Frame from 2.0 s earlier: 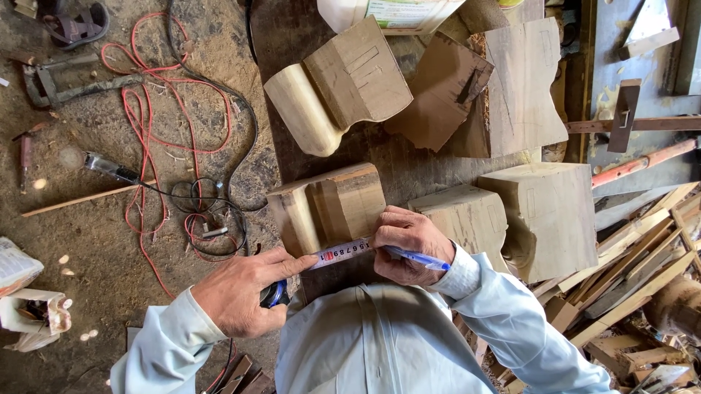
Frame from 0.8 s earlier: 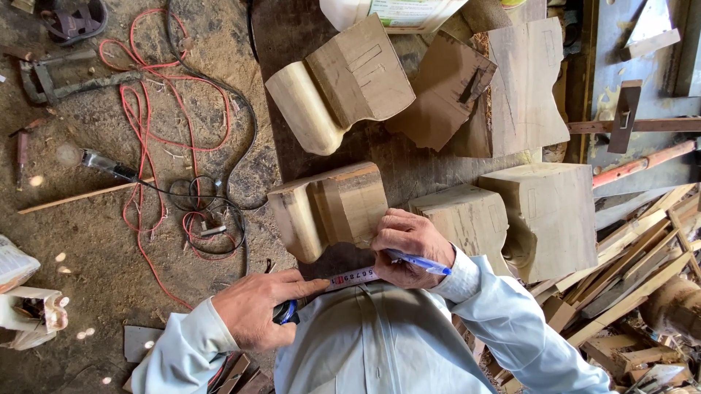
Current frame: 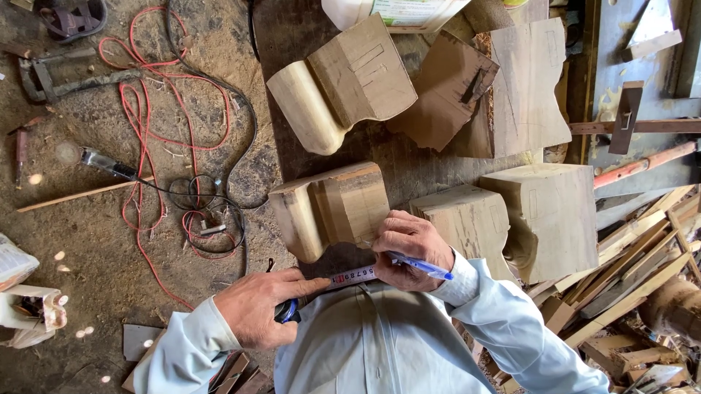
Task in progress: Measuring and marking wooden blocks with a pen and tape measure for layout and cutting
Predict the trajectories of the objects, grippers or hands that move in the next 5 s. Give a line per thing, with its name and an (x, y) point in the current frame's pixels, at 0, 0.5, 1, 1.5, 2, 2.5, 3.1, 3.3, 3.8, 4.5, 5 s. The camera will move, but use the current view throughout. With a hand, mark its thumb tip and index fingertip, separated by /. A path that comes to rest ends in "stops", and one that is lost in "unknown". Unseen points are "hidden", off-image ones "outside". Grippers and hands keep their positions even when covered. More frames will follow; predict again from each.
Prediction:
blue pen: (418, 265) (426, 261) (450, 245) (459, 237) (450, 239) (448, 240) (446, 239) (446, 240) (446, 240) (446, 243) (470, 253)
blue tape measure: (287, 311) (288, 310) (291, 309) (278, 291) (277, 291) (276, 291) (285, 304) (287, 304) (288, 305) (289, 305) (277, 341)
left hand: (288, 325)/(330, 282) (290, 325)/(332, 281) (293, 324)/(335, 283) (277, 306)/(325, 261) (276, 305)/(325, 260) (276, 306)/(324, 259) (284, 318)/(333, 278) (287, 318)/(333, 279) (288, 319)/(332, 280) (289, 319)/(334, 280) (276, 356)/(326, 320)
right hand: (378, 251)/(379, 254) (387, 252)/(383, 256) (427, 240)/(418, 240) (431, 229)/(420, 231) (417, 238)/(409, 235) (415, 239)/(407, 234) (417, 238)/(406, 234) (417, 239)/(408, 236) (416, 240)/(407, 235) (417, 244)/(407, 238) (440, 239)/(427, 230)

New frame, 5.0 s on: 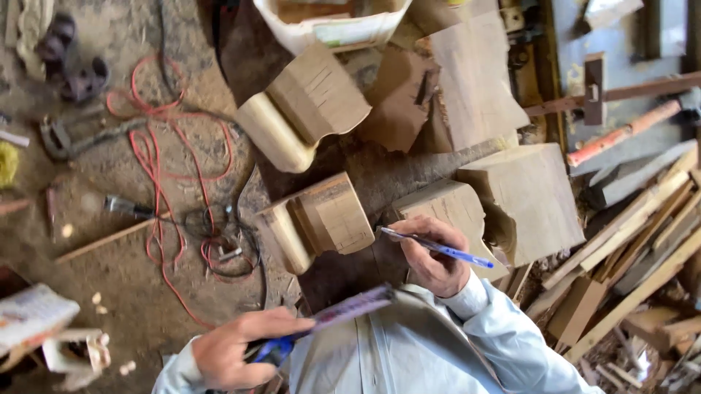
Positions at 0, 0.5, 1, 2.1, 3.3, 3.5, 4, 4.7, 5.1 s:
blue pen: (437, 247) (400, 295) (394, 299) (377, 299) (373, 293) (375, 295) (375, 296) (357, 307) (354, 308)
blue tape measure: (271, 350) (246, 230) (261, 230) (283, 231) stops
left hand: (272, 365)/(314, 327) (253, 244)/(278, 201) (261, 232)/(294, 196) (281, 232)/(325, 209) stops
right hand: (407, 238)/(395, 231) (379, 267)/(378, 265) (379, 271)/(376, 267) (367, 269)/(368, 262) (363, 264)/(364, 258) (367, 265)/(367, 260) (365, 267)/(366, 261) (347, 275)/(347, 272) (344, 271)/(346, 272)

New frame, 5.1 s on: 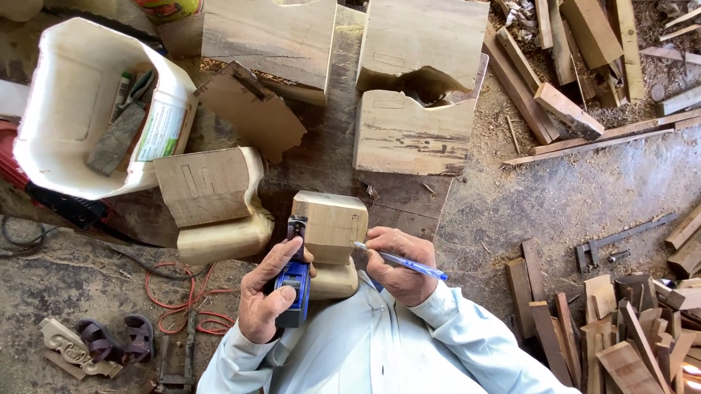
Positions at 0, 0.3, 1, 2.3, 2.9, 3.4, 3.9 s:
blue pen: (403, 262) (402, 263) (442, 254) (414, 232) (406, 244) (367, 258) (363, 263)
blue tape measure: (291, 291) (291, 291) (276, 296) (308, 325) (321, 362) (346, 372) (323, 364)
carved wooden block: (329, 241) (329, 241) (329, 241) (344, 255) (342, 281) (342, 289) (334, 277)
left hand: (292, 291)/(300, 242) (292, 291)/(300, 242) (276, 296)/(277, 245) (282, 328)/(276, 293) (291, 367)/(286, 329) (343, 364)/(339, 325) (302, 363)/(298, 327)
right hand: (366, 250)/(368, 249) (366, 251)/(367, 250) (423, 233)/(416, 217) (389, 235)/(396, 234) (387, 240)/(397, 241) (335, 277)/(360, 253) (339, 286)/(345, 264)

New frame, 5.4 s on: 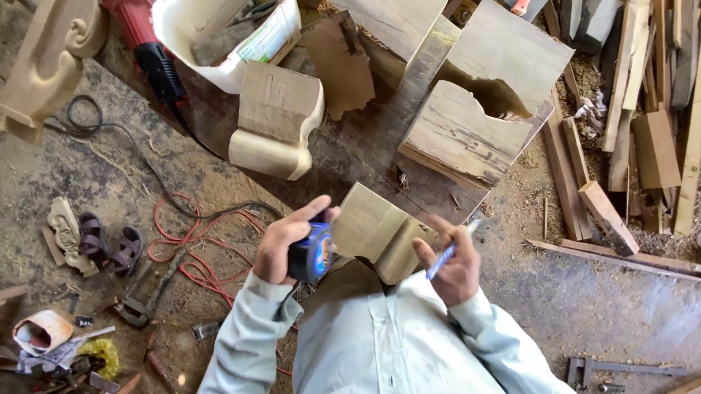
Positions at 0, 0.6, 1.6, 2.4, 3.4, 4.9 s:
blue pen: (451, 250) (419, 278) (412, 215) (387, 193) (336, 184) (300, 180)
blue tape measure: (312, 252) (383, 296) (402, 359) (371, 310) (327, 291) (326, 295)
carved wooden block: (380, 233) (380, 233) (381, 239) (379, 240) (330, 236) (331, 236)
left hand: (309, 229)/(333, 203) (388, 307)/(401, 236) (393, 349)/(380, 312) (346, 299)/(342, 277) (314, 288)/(301, 277) (296, 270)/(301, 270)
right hand: (412, 243)/(440, 249) (383, 276)/(414, 278) (390, 242)/(412, 216) (366, 212)/(381, 194) (316, 202)/(327, 182) (297, 200)/(299, 185)

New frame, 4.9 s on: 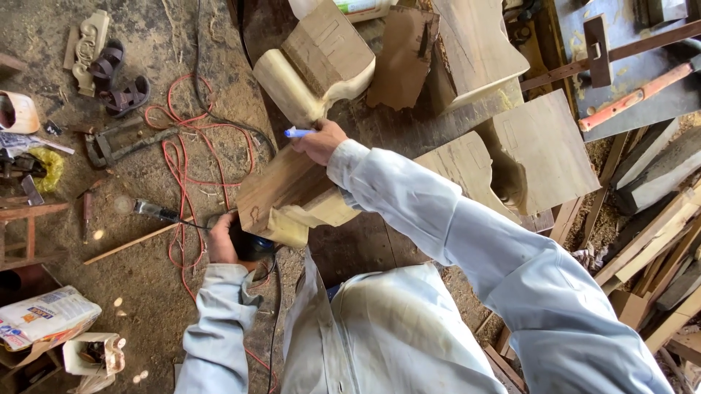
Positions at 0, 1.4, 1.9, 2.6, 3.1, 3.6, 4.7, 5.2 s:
blue pen: (299, 132) (406, 248) (408, 207) (409, 215) (390, 208) (388, 211) stops
blue tape measure: (252, 242) (275, 295) (283, 300) (277, 285) stops
carved wooden block: (294, 199) (329, 221) stops
left hand: (241, 204)/(246, 208) (280, 288)/(293, 270) (291, 290)/(316, 261) (287, 282)/(308, 240) stops
right hand: (284, 147)/(296, 137) (379, 244)/(396, 247) (385, 206)/(395, 209) (371, 206)/(354, 198) (365, 214)/(357, 213) (361, 216)/(357, 212) stops

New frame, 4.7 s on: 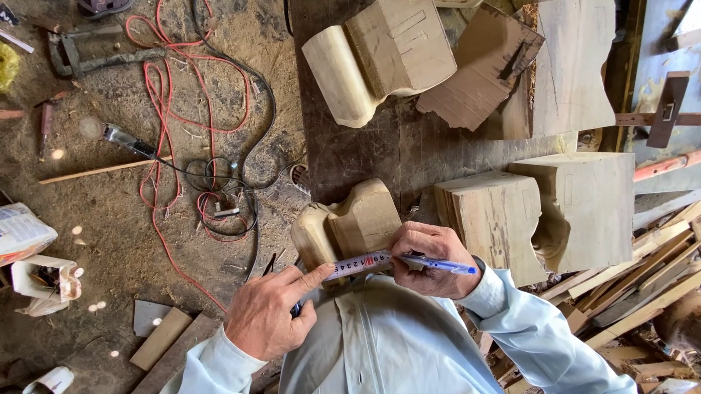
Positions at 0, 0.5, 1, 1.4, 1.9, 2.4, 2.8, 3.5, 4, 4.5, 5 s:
blue pen: (432, 263) (432, 262) (431, 262) (432, 261) (493, 244) (472, 250) (465, 246) (447, 264) (426, 273) (414, 321) (418, 386)
blue tape measure: (296, 310) (296, 309) (296, 309) (296, 309) (289, 327) (267, 318) (268, 315) (275, 367) (274, 269) (273, 274) (274, 248)
carved wooden block: (347, 228) (347, 228) (347, 228) (347, 228) (347, 228) (347, 228) (347, 228) (347, 228) (352, 233) (381, 247) (384, 277)
left hand: (304, 303)/(333, 263) (304, 303)/(332, 263) (303, 303)/(333, 263) (304, 304)/(332, 263) (297, 329)/(329, 293) (275, 320)/(305, 282) (277, 317)/(306, 277) (281, 338)/(297, 342) (274, 233)/(272, 206) (278, 240)/(281, 212) (288, 215)/(299, 193)
right hand: (395, 258)/(395, 258) (396, 258)/(397, 258) (395, 259)/(397, 258) (394, 259)/(395, 257) (458, 236)/(462, 221) (442, 243)/(432, 232) (437, 239)/(423, 230) (404, 279)/(429, 259) (398, 265)/(421, 269) (400, 302)/(405, 310) (418, 377)/(418, 333)

